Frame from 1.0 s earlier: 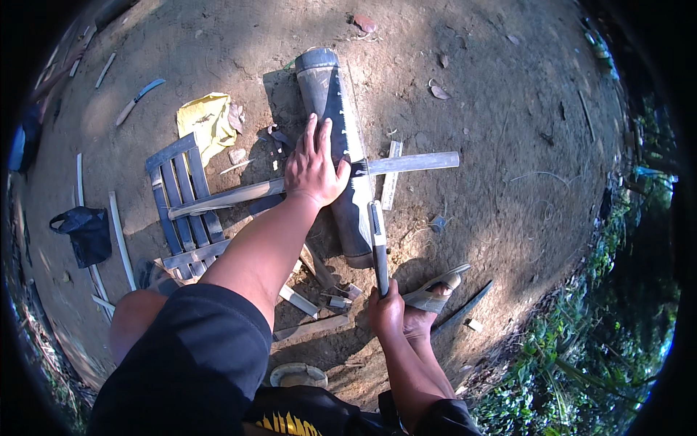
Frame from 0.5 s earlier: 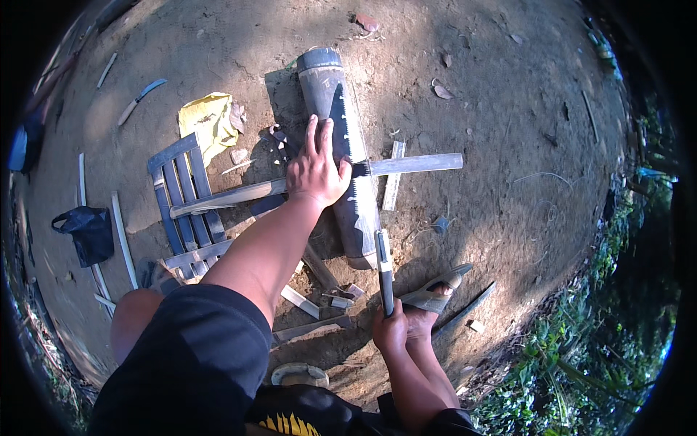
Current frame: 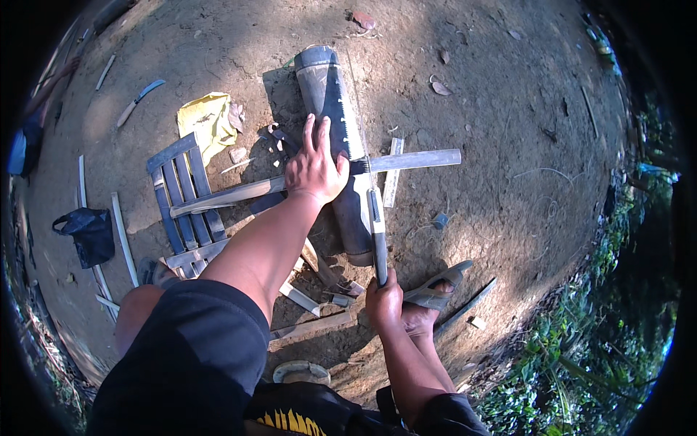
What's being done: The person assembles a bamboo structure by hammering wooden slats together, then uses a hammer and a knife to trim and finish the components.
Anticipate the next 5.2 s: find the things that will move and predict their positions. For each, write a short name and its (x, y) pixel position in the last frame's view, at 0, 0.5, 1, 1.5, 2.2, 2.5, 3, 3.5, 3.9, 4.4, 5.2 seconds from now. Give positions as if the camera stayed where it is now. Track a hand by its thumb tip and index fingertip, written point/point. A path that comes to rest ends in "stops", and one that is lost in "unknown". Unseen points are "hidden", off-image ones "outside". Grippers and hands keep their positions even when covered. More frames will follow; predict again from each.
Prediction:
hand saw with dark handle: (374, 192) (381, 255) (379, 214) (377, 241) (380, 265) (375, 230) (381, 251) (374, 204) (380, 233) (384, 250) (378, 186)
right hand: (376, 285)/(382, 285) (380, 316)/(385, 314) (383, 301)/(388, 298) (379, 305)/(384, 302) (378, 323)/(382, 318) (374, 312)/(380, 310) (377, 324)/(384, 322) (379, 303)/(383, 303) (379, 310)/(384, 310) (383, 312)/(388, 310) (380, 292)/(386, 292)

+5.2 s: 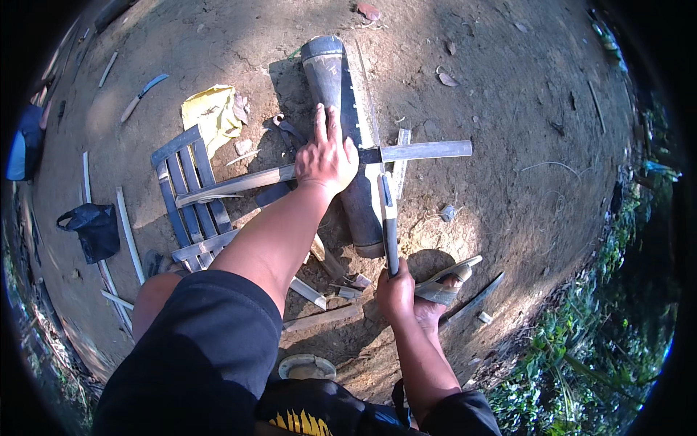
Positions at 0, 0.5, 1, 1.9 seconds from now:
hand saw with dark handle: (384, 175) (388, 249) (388, 217) (384, 187)
right hand: (387, 283)/(392, 283) (390, 310)/(393, 304) (389, 298)/(393, 298) (384, 286)/(391, 284)

